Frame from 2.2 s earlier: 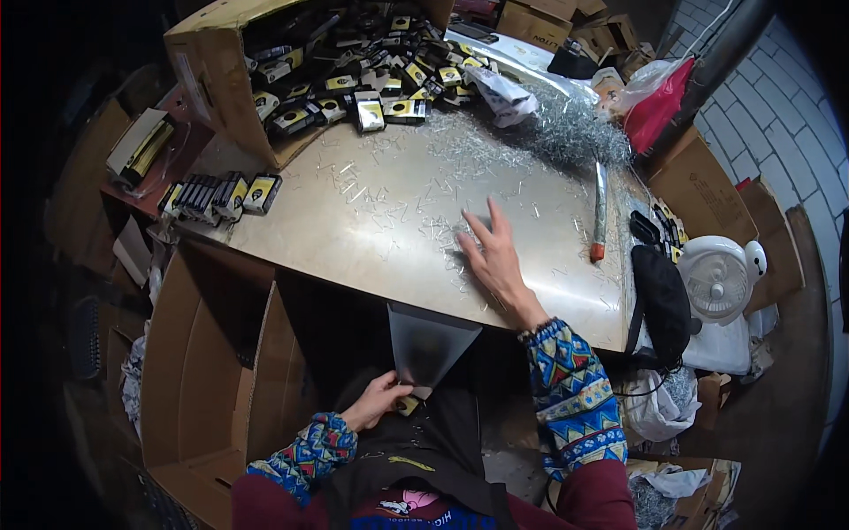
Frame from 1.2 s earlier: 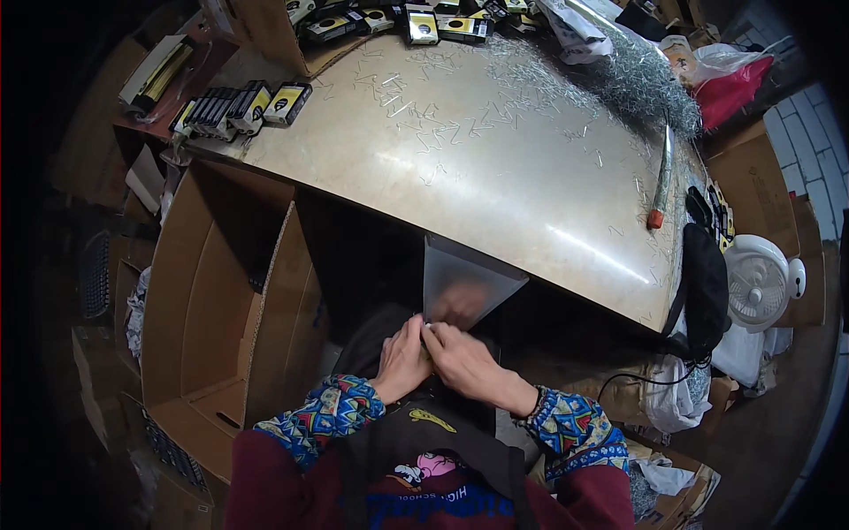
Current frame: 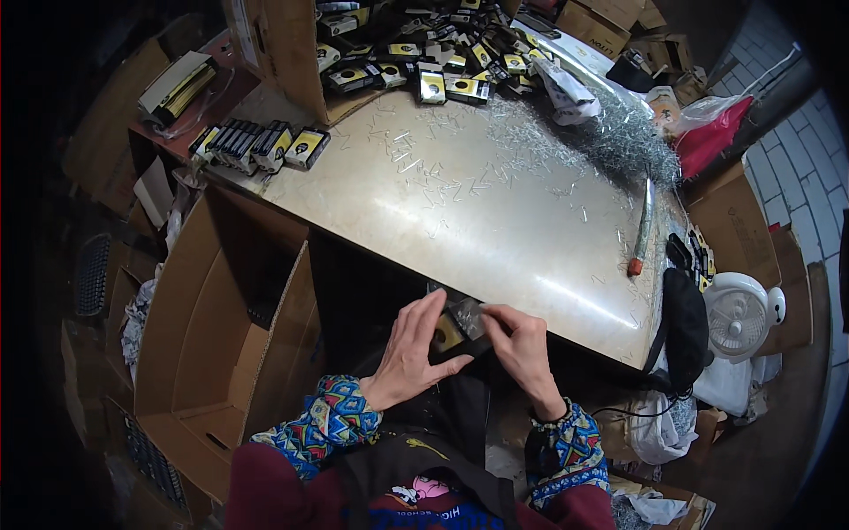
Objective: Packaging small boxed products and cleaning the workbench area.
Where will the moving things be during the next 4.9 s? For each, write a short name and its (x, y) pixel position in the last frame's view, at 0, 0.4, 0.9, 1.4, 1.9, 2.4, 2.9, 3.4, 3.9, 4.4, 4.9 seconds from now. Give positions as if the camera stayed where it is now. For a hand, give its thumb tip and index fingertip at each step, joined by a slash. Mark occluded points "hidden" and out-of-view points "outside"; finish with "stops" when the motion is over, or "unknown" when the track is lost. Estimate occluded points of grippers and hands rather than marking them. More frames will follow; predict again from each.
small black and yellow box: (454, 331) (446, 323) (449, 318) (439, 310) (344, 163) (315, 162) (290, 161) stops
small black and yellow box: (431, 86) (431, 86) (431, 86) (431, 86) (431, 86) (431, 86) (423, 103) (365, 296) (425, 391) (425, 379) (421, 361)
bunch of silver paper clips: hidden hidden hidden hidden hidden (528, 146) (494, 157) (509, 248) (450, 329) hidden hidden
left hand: (464, 358)/(444, 292) (458, 342)/(439, 292) (460, 335)/(442, 292) (452, 322)/(433, 287) (362, 166)/(340, 163) (385, 122)/(367, 103) (419, 88)/(410, 100) (352, 264)/(370, 260) (419, 375)/(425, 369) (435, 396)/(420, 362) (432, 380)/(415, 334)
right hand: (485, 317)/(483, 304) (469, 325)/(472, 303) (461, 328)/(463, 309) (453, 313)/(456, 298) (471, 298)/(469, 279) (502, 183)/(506, 171) (477, 173)/(484, 153) (533, 228)/(532, 212) (468, 313)/(472, 280) (444, 382)/(431, 363) (443, 353)/(451, 322)

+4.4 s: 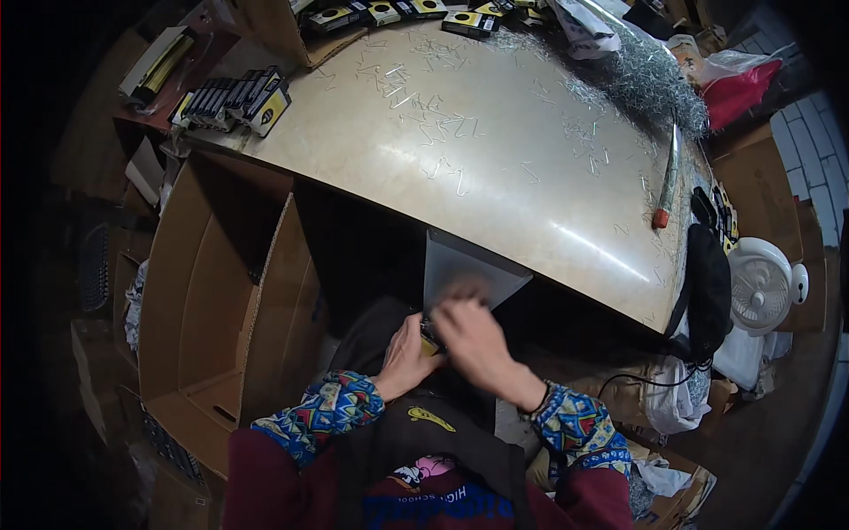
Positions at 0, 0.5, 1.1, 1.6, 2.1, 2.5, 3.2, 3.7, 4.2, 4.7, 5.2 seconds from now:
small black and yellow box: (428, 338) (421, 320) (433, 301) (441, 276) (447, 288) (445, 284) (445, 282) (566, 220) (389, 130) (287, 96) (287, 96)
small black and yellow box: (468, 23) (468, 23) (468, 23) (468, 23) (468, 23) (468, 23) (468, 23) (468, 23) (468, 23) (475, 30) (467, 74)
bunch of silver paper clips: hidden hidden hidden hidden hidden hidden hidden (417, 108) (424, 80) (611, 147) (580, 152)
left hand: (441, 354)/(424, 317) (436, 339)/(415, 289) (458, 318)/(430, 260) (460, 300)/(428, 245) (465, 303)/(444, 241) (466, 303)/(442, 239) (455, 296)/(436, 255) (491, 261)/(470, 197) (378, 92)/(371, 50) (467, 49)/(461, 23) (465, 50)/(461, 59)
right hand: (450, 340)/(435, 320) (446, 311)/(454, 275) (458, 294)/(455, 268) (501, 256)/(490, 251) (462, 293)/(468, 264) (473, 293)/(480, 267) (461, 283)/(461, 263) (566, 239)/(570, 220) (412, 116)/(417, 88) (575, 163)/(587, 140) (545, 153)/(558, 137)

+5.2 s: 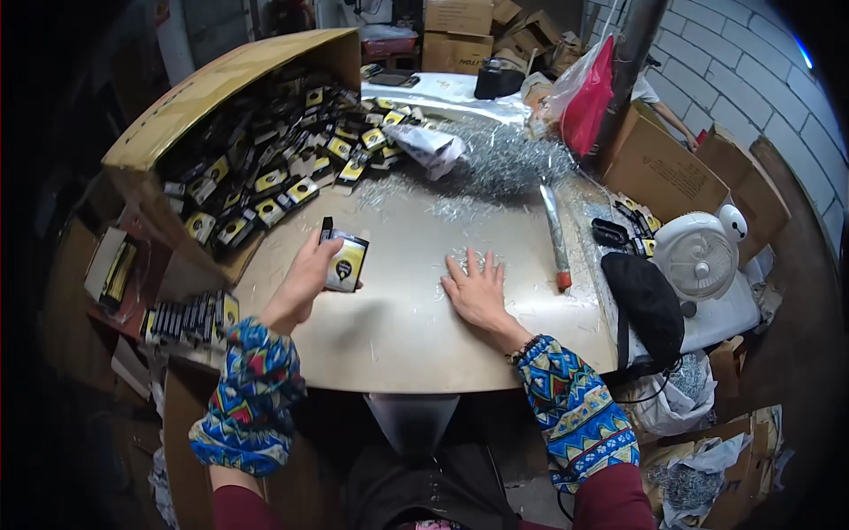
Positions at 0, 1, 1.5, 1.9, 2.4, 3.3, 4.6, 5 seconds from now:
small black and yellow box: (345, 261) (417, 475) (401, 468) (385, 461) (395, 438) (392, 429) hidden hidden
bunch of silver paper clips: (471, 266) (387, 441) hidden hidden hidden hidden hidden hidden
bunch of silver paper clips: hidden hidden hidden hidden hidden hidden (395, 198) (370, 206)
left hand: (338, 237)/(342, 240) (413, 456)/(416, 451) (426, 474)/(401, 447) (414, 467)/(383, 442) (421, 447)/(378, 413) (417, 427)/(386, 406) (315, 216)/(308, 204) (324, 198)/(307, 169)
right hand: (448, 278)/(456, 255) (408, 431)/(399, 396) (427, 476)/(408, 464) (414, 463)/(407, 448) (423, 429)/(420, 413) (409, 422)/(406, 409) (397, 222)/(399, 208) (355, 224)/(356, 206)

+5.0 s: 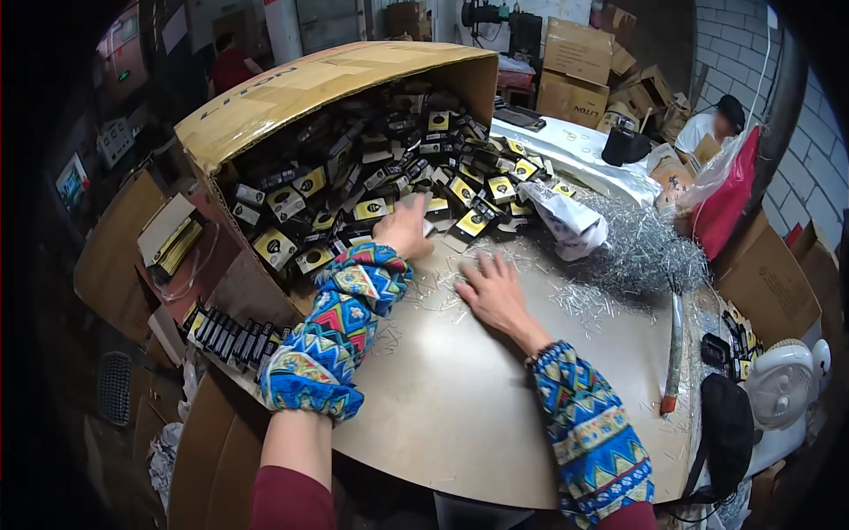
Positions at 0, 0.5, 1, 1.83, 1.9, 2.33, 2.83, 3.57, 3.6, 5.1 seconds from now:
small black and yellow box: (432, 208) (453, 397) (420, 503) outside outside outside outside outside outside (451, 517)
bunch of silver paper clips: (478, 270) (538, 339) (553, 386) (508, 430) (504, 438) outside hidden hidden hidden hidden
left hand: (427, 248)/(412, 208) (451, 422)/(435, 377) (414, 484)/(427, 477) outside/(457, 521) outside/(456, 523) outside/(455, 525) outside/(446, 521) outside/(424, 506) outside/(426, 505) (476, 529)/(439, 487)
right hand: (457, 287)/(461, 265) (516, 375)/(514, 347) (546, 407)/(551, 379) (515, 427)/(520, 392) (494, 438)/(500, 407) (494, 504)/(481, 483) outside/(454, 527) outside/(470, 521) outside/(471, 519) outside/(473, 513)

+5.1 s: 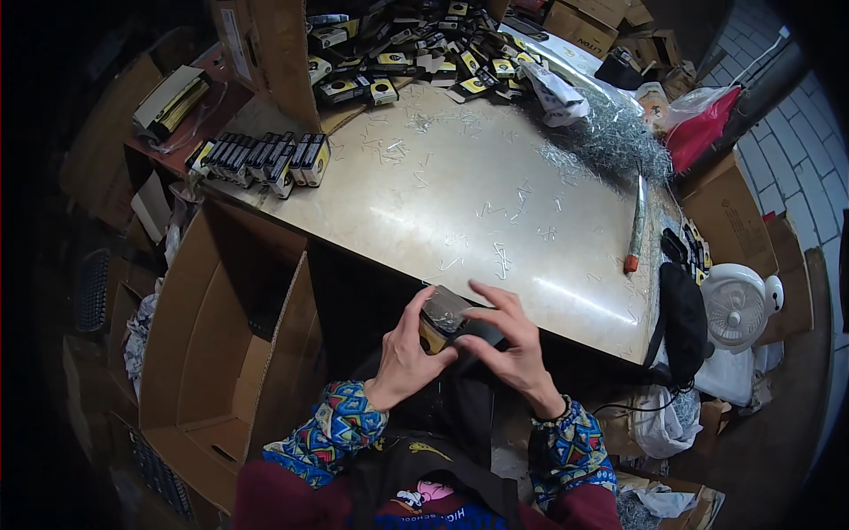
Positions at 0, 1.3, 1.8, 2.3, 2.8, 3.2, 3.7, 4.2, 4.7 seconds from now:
small black and yellow box: (439, 325) (444, 325) (442, 323) (443, 322) (446, 324) (453, 329) (454, 326) (443, 312) (454, 311)
left hand: (460, 349)/(430, 290) (454, 343)/(437, 291) (457, 340)/(433, 287) (463, 349)/(445, 293) (465, 352)/(447, 292) (468, 356)/(451, 295) (460, 334)/(446, 294) (448, 320)/(432, 290) (455, 320)/(444, 295)
right hand: (462, 344)/(464, 313) (461, 313)/(462, 302) (455, 328)/(455, 309) (460, 327)/(465, 312) (457, 334)/(462, 310) (465, 324)/(474, 301) (455, 330)/(461, 309) (452, 316)/(456, 301) (458, 312)/(462, 299)

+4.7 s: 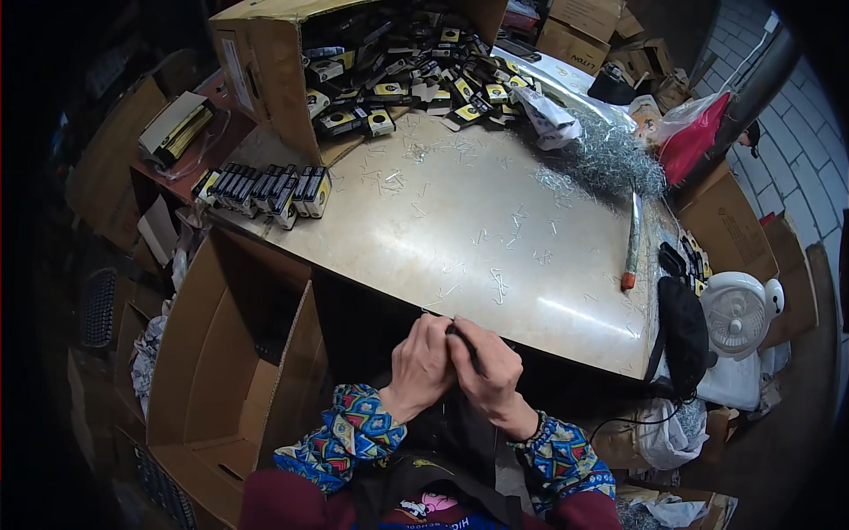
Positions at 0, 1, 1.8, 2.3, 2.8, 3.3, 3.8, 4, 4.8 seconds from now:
small black and yellow box: (452, 335) (447, 334) (465, 339) (477, 291) (340, 205) stops
small black and yellow box: (379, 122) (379, 122) (379, 122) (379, 122) (379, 122) (402, 125) (424, 194) (376, 287) (393, 370)
bunch of silver paper clips: hidden hidden hidden hidden (565, 200) (427, 165) (488, 260) (509, 274) (509, 274)
left hand: (455, 344)/(443, 321) (451, 347)/(434, 313) (468, 353)/(453, 306) (467, 300)/(460, 266) (371, 136)/(364, 124) (392, 151)/(382, 121) (406, 225)/(404, 188) (378, 279)/(394, 259) (374, 352)/(385, 349)
right hand: (456, 337)/(459, 324) (456, 341)/(457, 324) (495, 336)/(497, 329) (492, 298)/(501, 270) (563, 219)/(568, 208) (429, 172)/(431, 152) (515, 261)/(511, 234) (590, 260)/(601, 247) (568, 294)/(582, 281)

